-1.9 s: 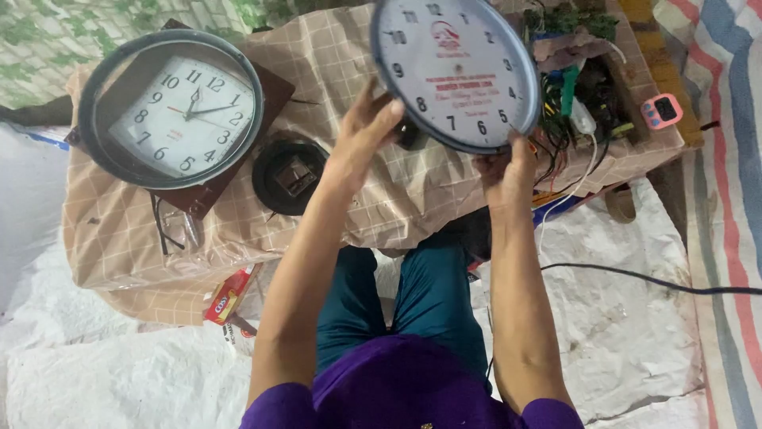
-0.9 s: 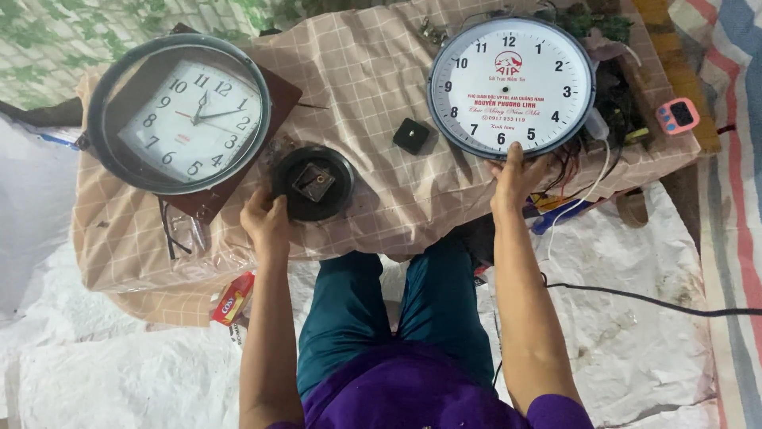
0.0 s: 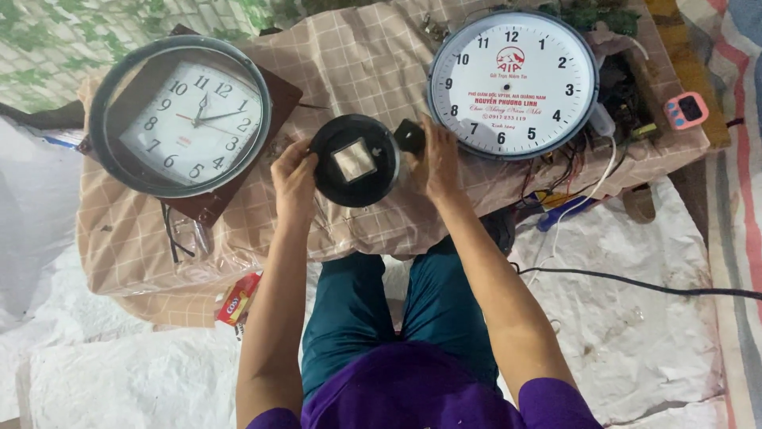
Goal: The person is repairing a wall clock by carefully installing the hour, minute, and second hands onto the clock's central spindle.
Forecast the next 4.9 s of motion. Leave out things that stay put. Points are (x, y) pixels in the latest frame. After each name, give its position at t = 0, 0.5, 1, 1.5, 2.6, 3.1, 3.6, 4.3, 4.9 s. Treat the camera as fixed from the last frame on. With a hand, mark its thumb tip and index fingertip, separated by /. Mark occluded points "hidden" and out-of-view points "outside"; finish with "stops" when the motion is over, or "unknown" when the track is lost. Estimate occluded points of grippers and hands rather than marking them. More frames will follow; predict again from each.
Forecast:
round blue-rimmed clock with AIA dial: (511, 86) (511, 86) (511, 86) (511, 86) (481, 91) (396, 127) stops
round black plastic cover with square opening: (354, 161) (392, 146) (398, 144) (396, 149) (392, 146) hidden hidden hidden hidden
small black square clock movement: (408, 136) (394, 146) (394, 146) (398, 149) hidden hidden hidden hidden hidden
left hand: (320, 157)/(317, 137) (357, 136)/(362, 121) (370, 120)/(374, 107) (400, 158)/(381, 127) (393, 157)/(375, 132) (335, 169)/(320, 152) (331, 165)/(315, 151) stops
right hand: (406, 154)/(422, 114) (432, 172)/(439, 123) (416, 182)/(426, 155) (447, 159)/(464, 142) (513, 147)/(526, 143) (439, 173)/(447, 176) (431, 178)/(446, 188) (430, 171)/(449, 161) (432, 170)/(451, 161)

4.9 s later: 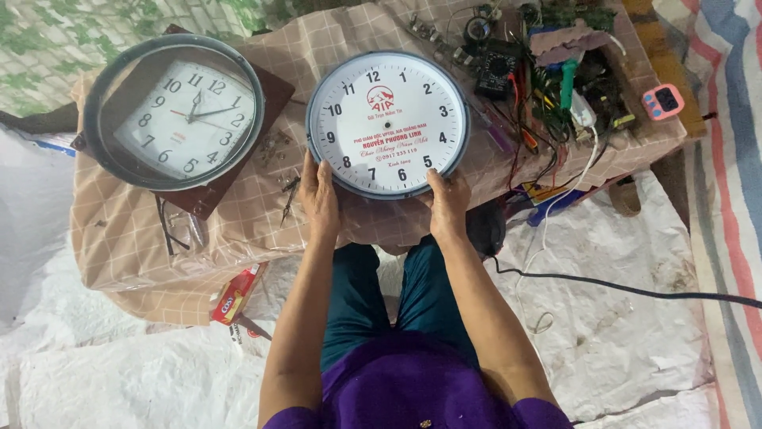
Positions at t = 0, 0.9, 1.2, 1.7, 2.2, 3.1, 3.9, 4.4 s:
round blue-rimmed clock with AIA dial: (388, 125) (435, 92) (421, 99) (393, 127) (387, 130) stops
left hand: (326, 158)/(310, 143) (388, 144)/(386, 143) (380, 147)/(381, 147) (309, 156)/(325, 149) (326, 155)/(325, 146) (330, 155)/(310, 146) (298, 202)/(298, 193) (316, 178)/(313, 179)
right hand: (426, 167)/(445, 158) (483, 158)/(483, 159) (473, 163)/(479, 164) (438, 173)/(445, 176) (427, 173)/(438, 173) (429, 175)/(444, 170) (419, 215)/(434, 194) (411, 226)/(407, 217)

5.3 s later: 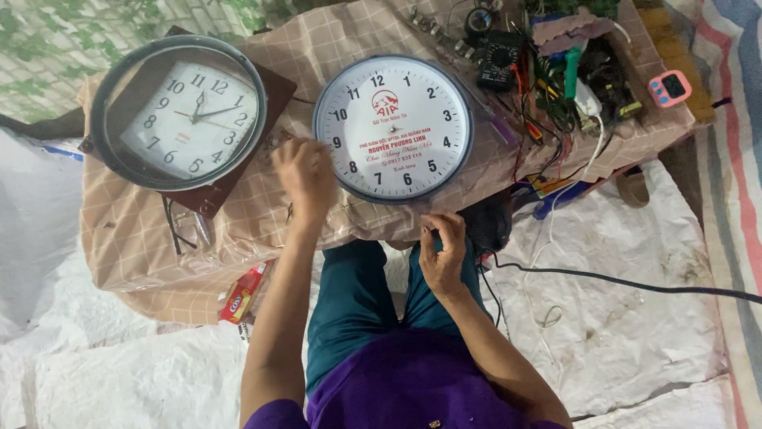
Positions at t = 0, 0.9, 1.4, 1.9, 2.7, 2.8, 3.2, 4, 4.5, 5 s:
small metal spindle nut: hidden hidden hidden hidden hidden hidden hidden (327, 146) (360, 134) hidden
left hand: (326, 153)/(327, 151) (381, 120)/(379, 129) (381, 122)/(380, 129) (383, 121)/(386, 124) (315, 171)/(310, 154) (304, 192)/(304, 182) (313, 177)/(306, 179) (328, 146)/(328, 151) (348, 131)/(352, 134) (383, 118)/(383, 122)
right hand: (429, 224)/(422, 216) (434, 233)/(430, 226) (437, 232)/(429, 228) (439, 232)/(430, 229) (424, 251)/(415, 248) (414, 256)/(408, 251) (409, 261)/(401, 256) (423, 262)/(417, 256) (431, 254)/(422, 246) (429, 248)/(421, 244)

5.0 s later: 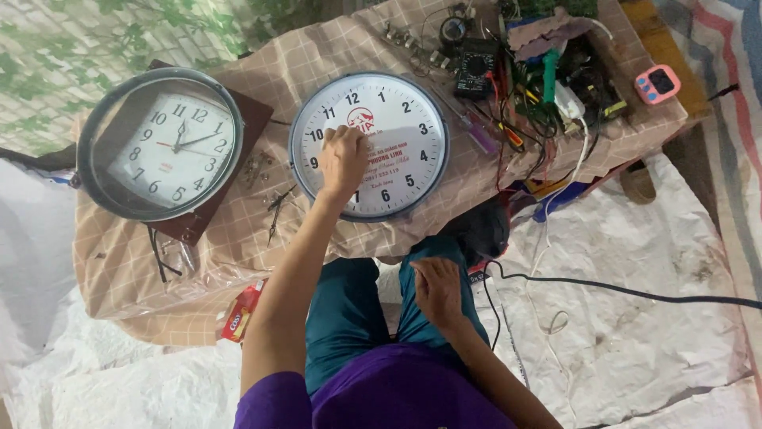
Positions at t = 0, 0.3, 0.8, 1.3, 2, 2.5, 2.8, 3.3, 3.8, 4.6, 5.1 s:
left hand: (361, 139)/(363, 142) (368, 143)/(367, 147) (366, 144)/(366, 145) (365, 145)/(363, 140) (365, 146)/(363, 145) (360, 144)/(366, 147) (368, 143)/(368, 143) (366, 136)/(370, 143) (366, 142)/(362, 142) (340, 163)/(327, 137) (335, 198)/(304, 177)
right hand: (416, 267)/(408, 263) (417, 267)/(409, 263) (418, 265)/(410, 261) (419, 264)/(411, 259) (419, 259)/(413, 259) (419, 258)/(414, 258) (419, 260)/(415, 258) (419, 258)/(415, 257) (421, 258)/(415, 258) (424, 236)/(421, 229) (372, 145)/(363, 139)

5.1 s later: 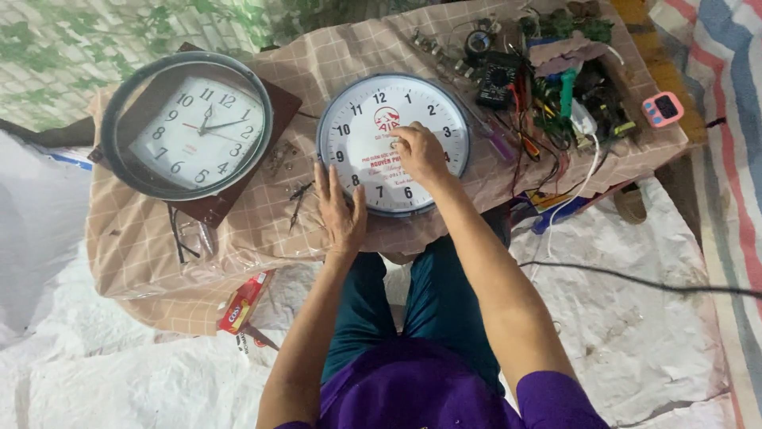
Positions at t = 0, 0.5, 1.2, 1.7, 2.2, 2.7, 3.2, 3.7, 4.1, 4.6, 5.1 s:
right hand: (398, 142)/(390, 136) (399, 144)/(403, 145) (395, 139)/(399, 139) (398, 143)/(394, 144) (398, 140)/(395, 139) (400, 137)/(400, 133) (402, 138)/(398, 135) (399, 141)/(396, 142) (401, 141)/(399, 137) (400, 140)/(395, 136) (402, 143)/(396, 144)

